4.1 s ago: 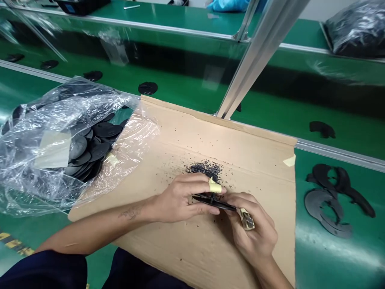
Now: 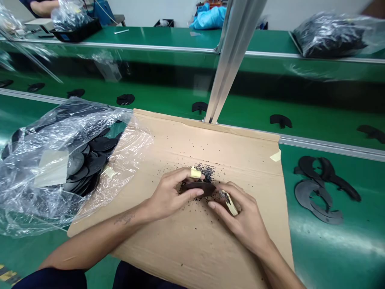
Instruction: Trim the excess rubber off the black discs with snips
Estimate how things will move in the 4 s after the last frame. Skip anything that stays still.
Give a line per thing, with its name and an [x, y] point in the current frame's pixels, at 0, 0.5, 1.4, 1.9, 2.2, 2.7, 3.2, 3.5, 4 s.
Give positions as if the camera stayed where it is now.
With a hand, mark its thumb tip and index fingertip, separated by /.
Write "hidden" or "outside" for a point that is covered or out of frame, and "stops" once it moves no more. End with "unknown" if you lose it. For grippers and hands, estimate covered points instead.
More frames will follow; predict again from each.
snips with yellow taped handles: [229, 202] [216, 217] [222, 203] [222, 207] [229, 195] [225, 191] [229, 189] [225, 190] [231, 187]
black rubber disc: [199, 189] [203, 196] [209, 207] [209, 211] [201, 197] [179, 109] [160, 104] stops
left hand: [202, 189]/[204, 179] [196, 188]/[206, 187] [206, 206]/[218, 198] [205, 206]/[217, 198] [206, 200]/[208, 192] [177, 109]/[180, 109] [200, 115]/[199, 116] [225, 185]/[228, 180] [199, 102]/[196, 99]
right hand: [212, 197]/[212, 188] [224, 202]/[211, 201] [222, 195]/[215, 189] [224, 194]/[216, 194] [228, 190]/[220, 186] [231, 189]/[224, 184] [236, 190]/[229, 184] [236, 190]/[227, 185] [237, 187]/[230, 181]

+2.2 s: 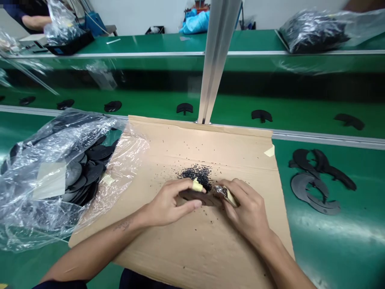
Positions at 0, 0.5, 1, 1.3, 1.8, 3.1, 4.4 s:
snips with yellow taped handles: [226, 193] [222, 189] [225, 187] [222, 188] [228, 185] [235, 195] [230, 201]
black rubber disc: [199, 197] [177, 110] [129, 112] stops
black rubber disc: [185, 108] [185, 108] [185, 108] [185, 108] [187, 107] [214, 186] [202, 195]
small black rubber disc: hidden hidden hidden hidden hidden [116, 142] [192, 191]
left hand: [202, 200]/[204, 191] [169, 114]/[173, 113] [192, 118]/[192, 118] [220, 184]/[223, 179] [192, 105]/[189, 102] [120, 141]/[123, 138] [197, 188]/[203, 174]
right hand: [225, 189]/[216, 185] [228, 187]/[220, 183] [233, 188]/[225, 183] [232, 187]/[224, 184] [233, 185]/[226, 179] [222, 187]/[221, 185] [211, 194]/[212, 195]

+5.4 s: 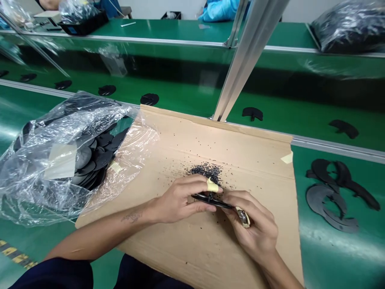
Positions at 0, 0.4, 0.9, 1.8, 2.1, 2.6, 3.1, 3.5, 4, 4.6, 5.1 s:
snips with yellow taped handles: [242, 217] [239, 217] [238, 217] [237, 222] [232, 222] [242, 219] [227, 204] [227, 205] [228, 198] [228, 213] [240, 204]
black rubber disc: [213, 201] [213, 201] [213, 204] [212, 205] [211, 209] [214, 207] [209, 202] [209, 203] [206, 204] [211, 195] [215, 203]
left hand: [219, 206]/[224, 192] [217, 205]/[220, 195] [218, 208]/[221, 197] [216, 208]/[220, 199] [215, 208]/[217, 206] [219, 212]/[223, 197] [214, 205]/[220, 197] [215, 206]/[220, 200] [213, 202]/[219, 196] [209, 195]/[214, 190] [200, 192]/[217, 193]
right hand: [226, 204]/[223, 202] [222, 207]/[219, 203] [223, 207]/[218, 204] [224, 209]/[218, 206] [223, 212]/[216, 209] [225, 208]/[223, 207] [227, 197]/[220, 192] [229, 197]/[221, 191] [239, 193]/[228, 189] [228, 200]/[220, 198] [236, 195]/[228, 189]

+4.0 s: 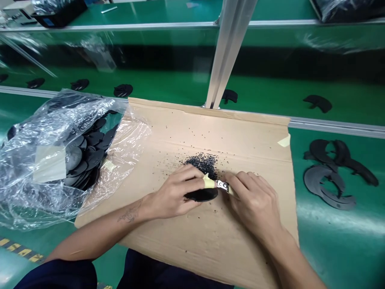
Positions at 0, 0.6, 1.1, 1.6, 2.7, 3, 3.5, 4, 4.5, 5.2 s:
snips with yellow taped handles: [224, 186] [224, 201] [236, 190] [227, 191] [227, 192] [228, 193] [227, 194] [227, 194] [227, 196] [229, 188]
black rubber disc: [202, 193] [204, 183] [207, 190] [212, 192] [210, 195] [212, 195] [212, 196] [213, 197] stops
left hand: [209, 191]/[214, 185] [204, 184]/[209, 179] [195, 182]/[212, 181] [203, 189]/[213, 186] [202, 188]/[217, 185] [202, 188]/[218, 183] [204, 190]/[219, 186] [206, 192]/[219, 187] [206, 193]/[219, 188] [202, 189]/[215, 190]
right hand: [236, 180]/[224, 177] [224, 187]/[216, 186] [232, 182]/[223, 177] [228, 182]/[221, 176] [227, 183]/[220, 179] [225, 183]/[220, 177] [225, 184]/[219, 176] [225, 186]/[220, 176] [227, 184]/[222, 181] [230, 180]/[223, 177]

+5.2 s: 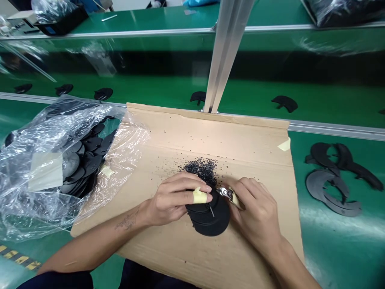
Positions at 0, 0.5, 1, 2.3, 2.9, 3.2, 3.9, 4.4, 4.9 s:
snips with yellow taped handles: [228, 194] [227, 187] [235, 216] [231, 212] [246, 204] [257, 201] [263, 191] [257, 195] [246, 203]
black rubber disc: [209, 213] [219, 211] hidden [141, 80] stops
black rubber disc: [198, 97] [198, 97] [198, 97] [210, 188] [222, 197] [233, 190] [236, 198] [229, 189] [216, 189]
left hand: [200, 197]/[213, 198] [200, 192]/[212, 190] [208, 193]/[213, 192] [195, 160]/[199, 161] [124, 116]/[120, 110] [123, 111]/[121, 108] [196, 175]/[210, 179] [190, 181]/[214, 178] [202, 181]/[207, 160]
right hand: [228, 187]/[221, 184] [237, 185]/[224, 175] [238, 200]/[221, 199] [234, 201]/[224, 183] [228, 194]/[227, 191] [234, 189]/[235, 191] [236, 184]/[235, 191] [229, 185]/[226, 185] [216, 192]/[215, 187]

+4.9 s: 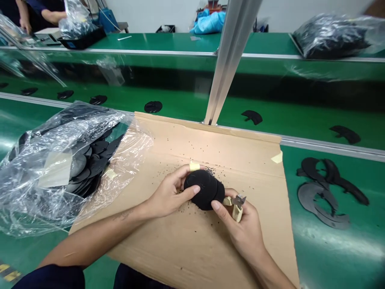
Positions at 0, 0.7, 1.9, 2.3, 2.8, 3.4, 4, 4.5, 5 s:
snips with yellow taped handles: [238, 209] [234, 209] [228, 220] [226, 222] [222, 222] [224, 219] [225, 223] [217, 208] [217, 208]
black rubber disc: [211, 193] [204, 198] [193, 203] [193, 205] [193, 202] [195, 200] [191, 202] [191, 202] [193, 205]
left hand: [199, 187]/[204, 168] [200, 199]/[211, 186] [203, 208]/[206, 197] [200, 206]/[206, 200] [203, 209]/[205, 201] [202, 207]/[206, 196] [201, 204]/[205, 197] [202, 209]/[205, 202] [204, 211]/[206, 203]
right hand: [211, 197]/[211, 193] [213, 199]/[212, 193] [214, 207]/[207, 205] [214, 210]/[205, 206] [212, 210]/[203, 205] [209, 209]/[204, 204] [213, 208]/[204, 204] [215, 199]/[209, 199] [220, 200]/[212, 200]

